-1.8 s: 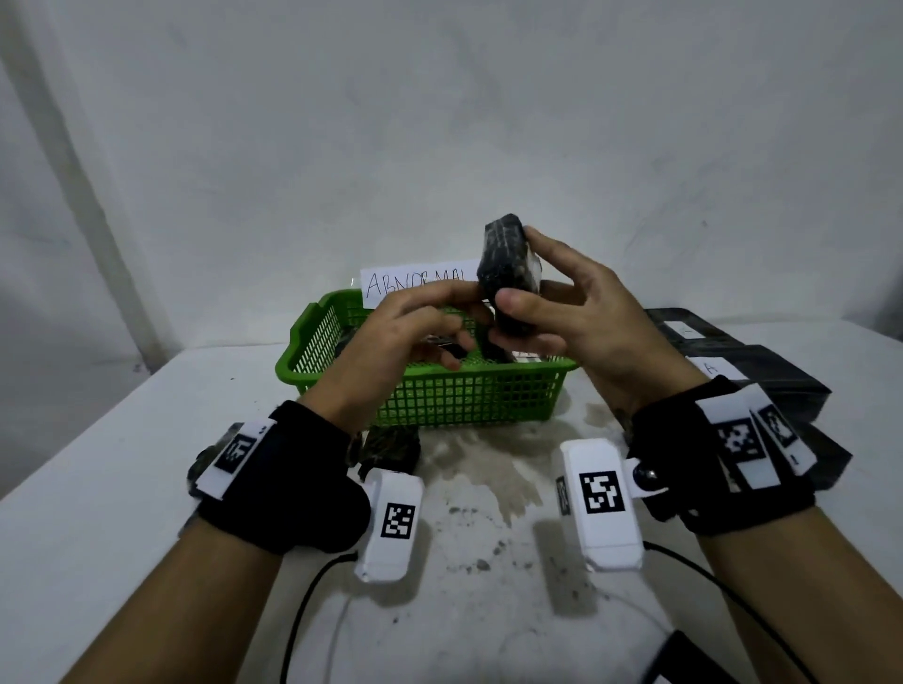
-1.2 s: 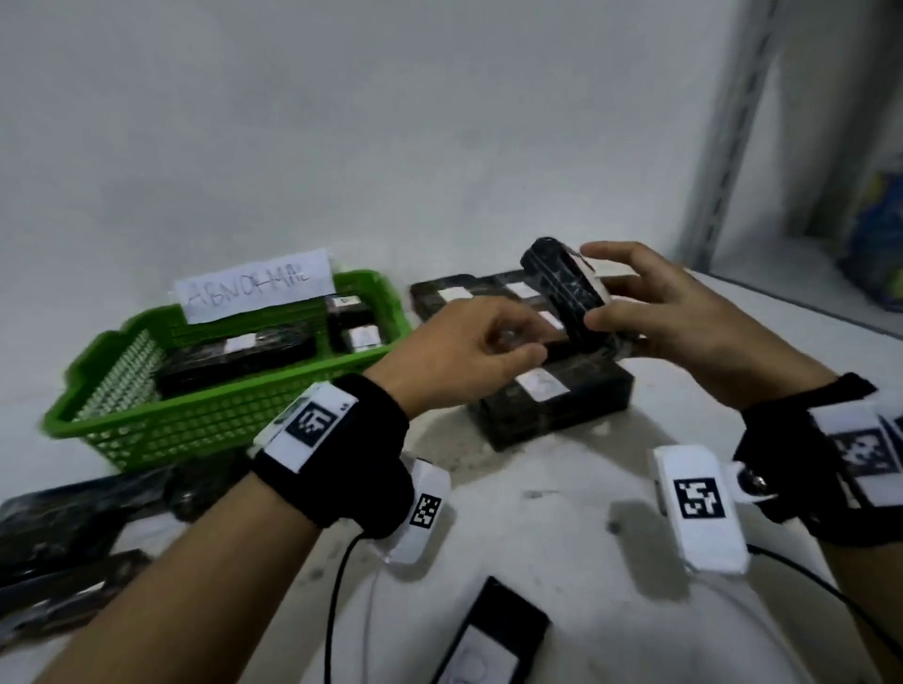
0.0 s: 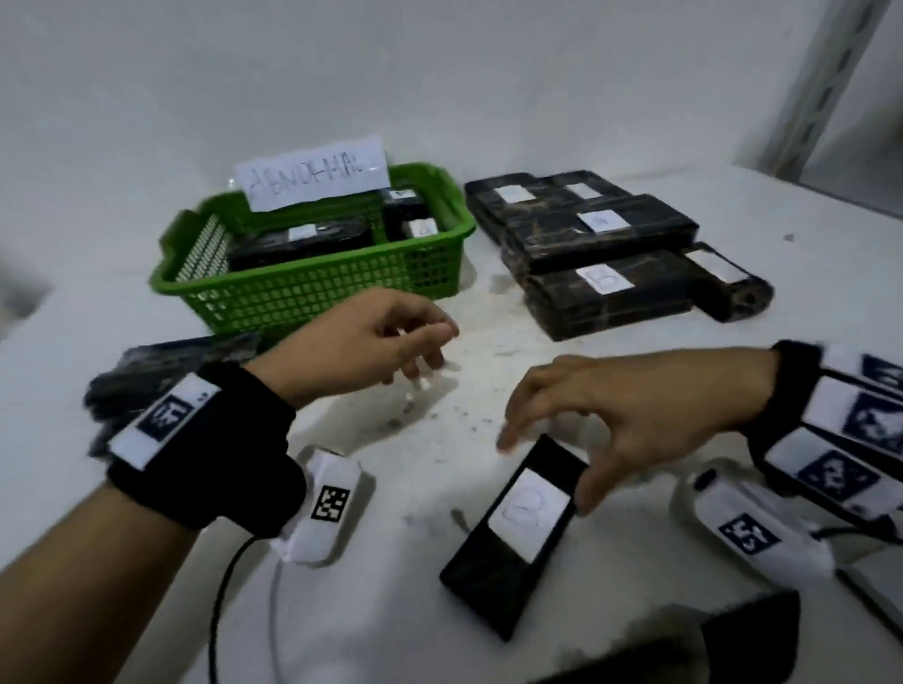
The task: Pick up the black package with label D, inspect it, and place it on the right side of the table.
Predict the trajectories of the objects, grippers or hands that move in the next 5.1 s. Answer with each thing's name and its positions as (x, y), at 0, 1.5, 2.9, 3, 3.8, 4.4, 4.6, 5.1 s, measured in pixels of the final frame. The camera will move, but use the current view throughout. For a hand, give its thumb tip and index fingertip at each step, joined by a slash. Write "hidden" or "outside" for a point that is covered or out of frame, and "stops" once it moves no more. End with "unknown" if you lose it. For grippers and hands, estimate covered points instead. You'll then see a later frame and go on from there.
flat black package labeled D: (519, 530) (277, 126) (294, 124) (292, 135) (291, 130) (299, 131) (296, 141) (337, 170)
left hand: (449, 328)/(458, 340) (211, 108)/(208, 112) (217, 96)/(236, 103) (215, 95)/(229, 112) (255, 141)/(241, 115) (232, 111)/(235, 122) (245, 136)/(231, 141) (307, 171)/(298, 168)
right hand: (566, 508)/(492, 447) (275, 118)/(298, 94) (286, 104)/(295, 81) (284, 85)/(289, 100) (281, 130)/(283, 68) (299, 143)/(306, 101) (289, 109)/(298, 96) (310, 112)/(319, 68)

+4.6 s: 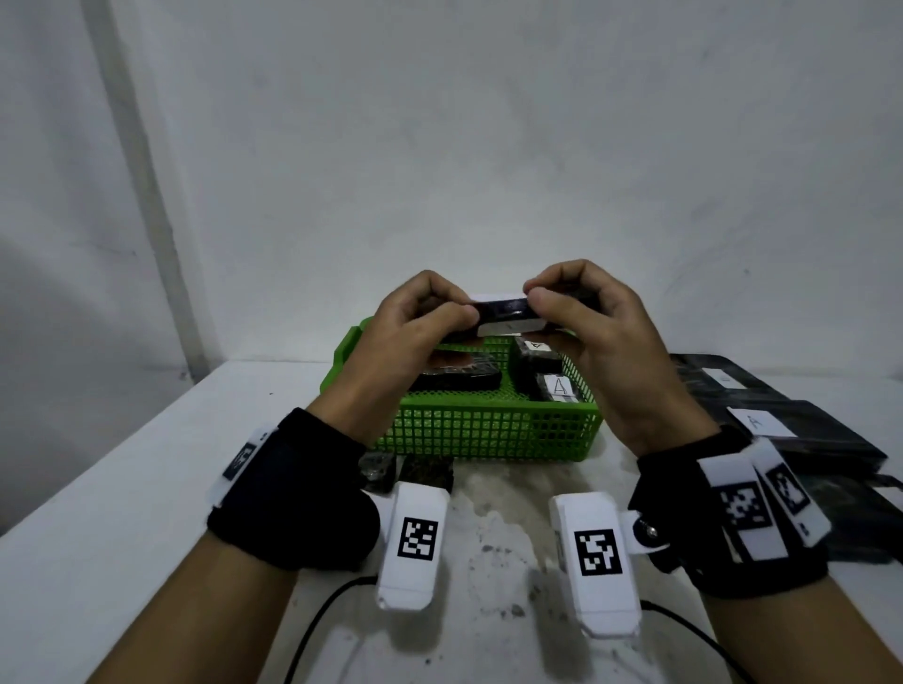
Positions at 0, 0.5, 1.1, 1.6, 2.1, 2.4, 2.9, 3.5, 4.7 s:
flat black package labeled D: (505, 315) (530, 341) (516, 315) (510, 331) (515, 328) (520, 332) (590, 375) (850, 545) hidden
left hand: (474, 308)/(466, 313) (530, 353)/(513, 343) (499, 366)/(513, 284) (507, 332)/(514, 323) (511, 368)/(503, 318) (501, 374)/(505, 311) (567, 374)/(590, 375) (789, 442)/(793, 475) (385, 462)/(389, 464)
right hand: (527, 301)/(532, 290) (531, 298)/(542, 265) (533, 303)/(496, 285) (499, 333)/(522, 238) (515, 306)/(517, 268) (545, 298)/(532, 290) (657, 286)/(631, 291) (886, 587)/(852, 524) (410, 498)/(423, 488)

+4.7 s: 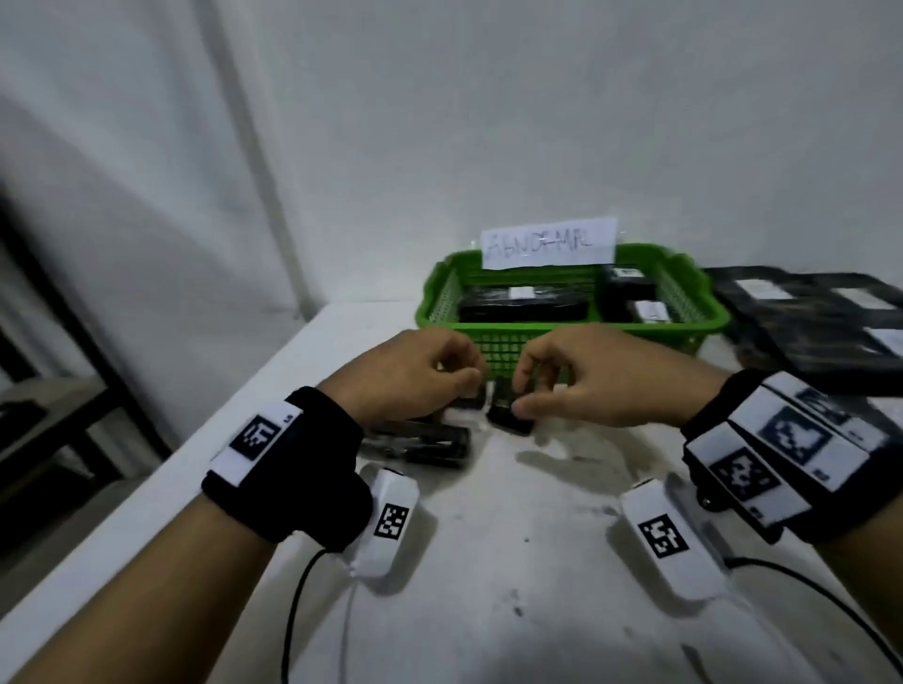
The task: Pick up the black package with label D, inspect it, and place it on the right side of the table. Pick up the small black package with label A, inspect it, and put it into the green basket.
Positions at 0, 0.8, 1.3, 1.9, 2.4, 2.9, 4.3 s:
slim black wrapped package labeled A: (416, 443) (473, 316) (670, 204) (650, 220) (639, 227) (643, 215) (641, 230)
left hand: (479, 375)/(482, 377) (436, 341)/(434, 315) (654, 200)/(637, 188) (632, 218)/(614, 202) (617, 221)/(608, 208) (615, 213)/(613, 190) (620, 235)/(609, 216)
right hand: (504, 405)/(514, 398) (506, 265)/(494, 301) (700, 198)/(713, 180) (665, 222)/(692, 207) (663, 215)/(683, 196) (673, 212)/(702, 162) (658, 245)/(680, 215)

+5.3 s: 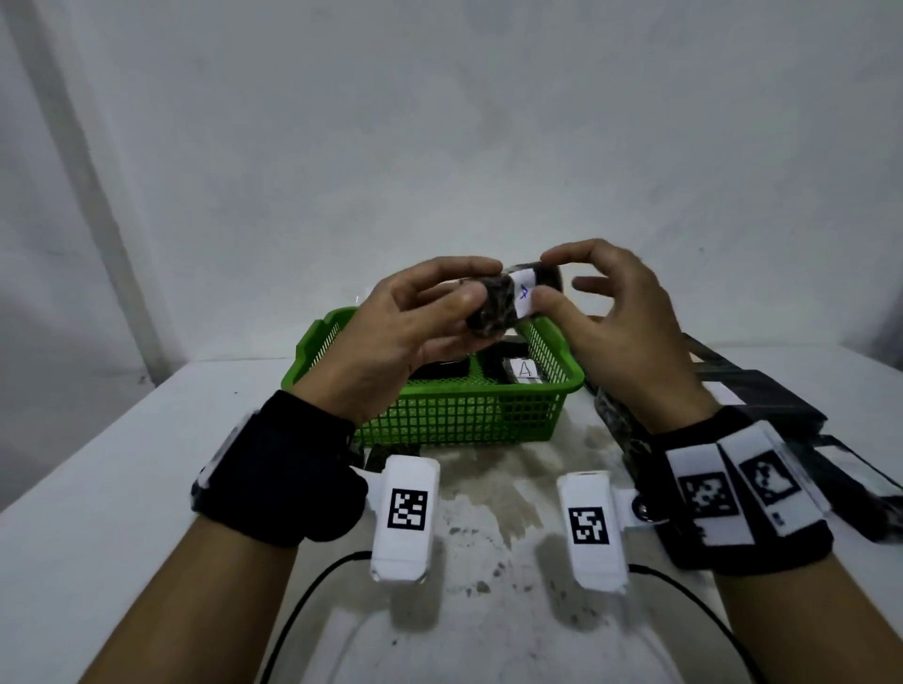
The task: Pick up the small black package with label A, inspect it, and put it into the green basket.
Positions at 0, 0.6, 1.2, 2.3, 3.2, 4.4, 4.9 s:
slim black wrapped package labeled A: (514, 295) (505, 285) (510, 291) (505, 288) (511, 318) (395, 311) (351, 338)
left hand: (476, 288)/(497, 273) (467, 274)/(485, 269) (497, 327)/(491, 281) (452, 294)/(477, 263) (502, 355)/(498, 309) (381, 288)/(397, 311) (327, 314)/(332, 315)
right hand: (527, 289)/(542, 258) (480, 352)/(537, 215) (510, 296)/(525, 241) (524, 284)/(528, 255) (504, 317)/(525, 260) (422, 338)/(413, 296) (379, 353)/(375, 336)

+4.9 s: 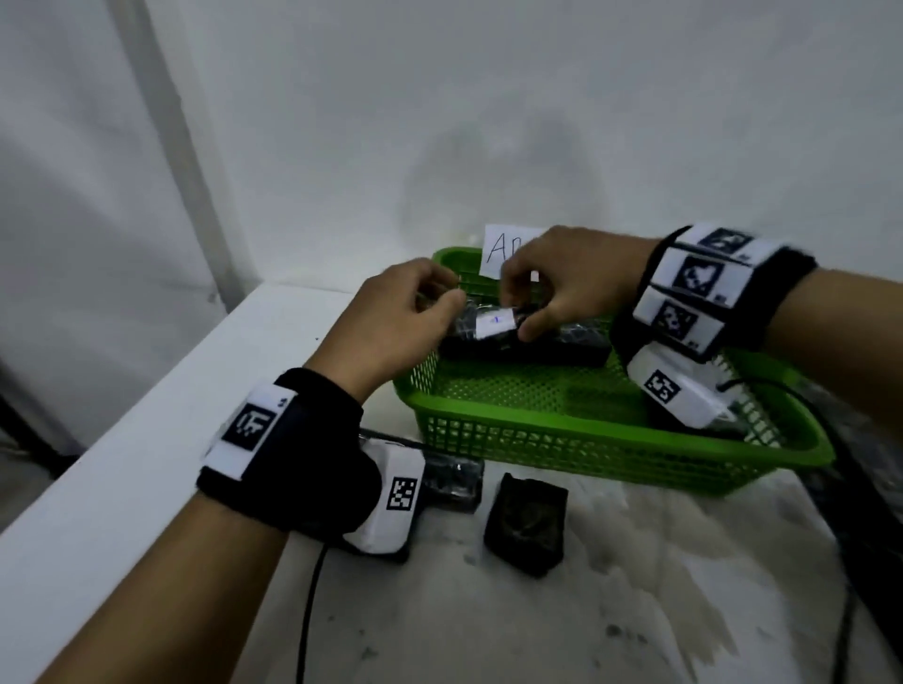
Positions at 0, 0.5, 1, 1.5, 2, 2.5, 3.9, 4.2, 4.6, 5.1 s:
slim black wrapped package labeled A: (494, 324) (489, 357) (563, 405) (774, 541) stops
thick black wrapped package labeled A: hidden hidden (339, 524) (334, 522) (594, 411) outside outside outside (878, 429) (866, 438)
left hand: (461, 280)/(461, 277) (444, 262)/(464, 261) (385, 345)/(401, 346) (324, 523)/(314, 481) (522, 368)/(519, 344) (844, 352)/(828, 309) (846, 406)/(828, 329) (783, 344)/(796, 346) (772, 395)/(802, 354) (785, 380)/(794, 366)
right hand: (513, 336)/(508, 307) (494, 363)/(500, 342) (410, 466)/(402, 432) (385, 544)/(359, 505) (673, 338)/(615, 336) (878, 375)/outside (872, 394)/outside (887, 404)/(885, 332) (839, 395)/(850, 367) (879, 411)/(867, 353)

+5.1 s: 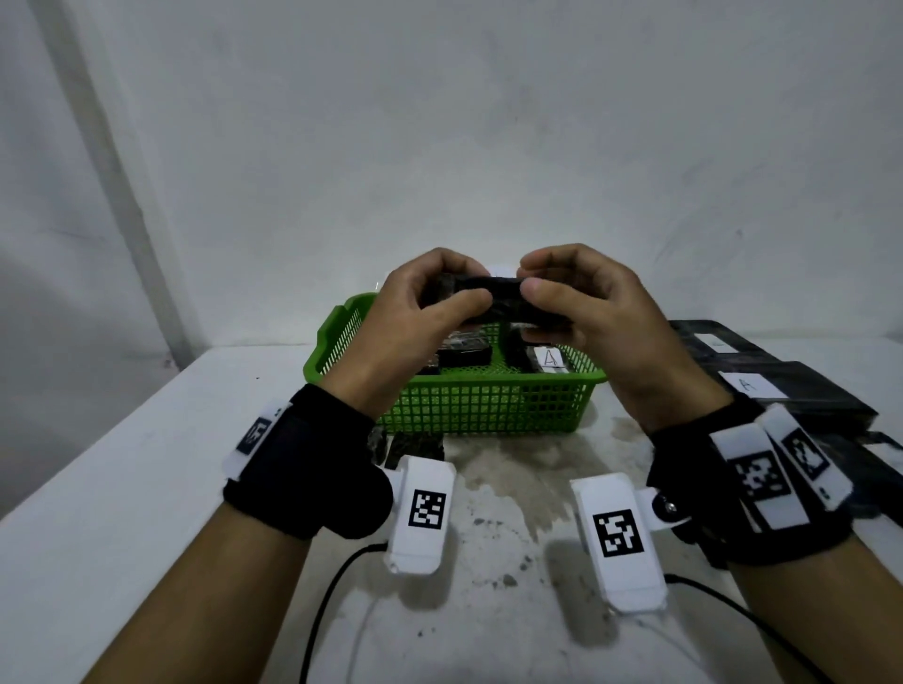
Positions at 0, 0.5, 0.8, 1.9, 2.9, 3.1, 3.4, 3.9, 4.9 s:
thick black wrapped package labeled A: (501, 300) (516, 288) (503, 293) (571, 283) (572, 289) (531, 292) (525, 305) (505, 307) (513, 326)
left hand: (486, 292)/(488, 284) (477, 268)/(484, 273) (475, 295)/(470, 275) (504, 280)/(533, 265) (538, 349)/(535, 309) (508, 353)/(507, 305) (504, 355)/(501, 297) (476, 318)/(467, 273) (496, 362)/(483, 292)
right hand: (519, 293)/(519, 271) (530, 296)/(543, 256) (513, 300)/(528, 268) (577, 272)/(587, 222) (561, 295)/(573, 226) (540, 279)/(527, 245) (532, 303)/(513, 281) (523, 271)/(496, 266) (529, 353)/(508, 299)

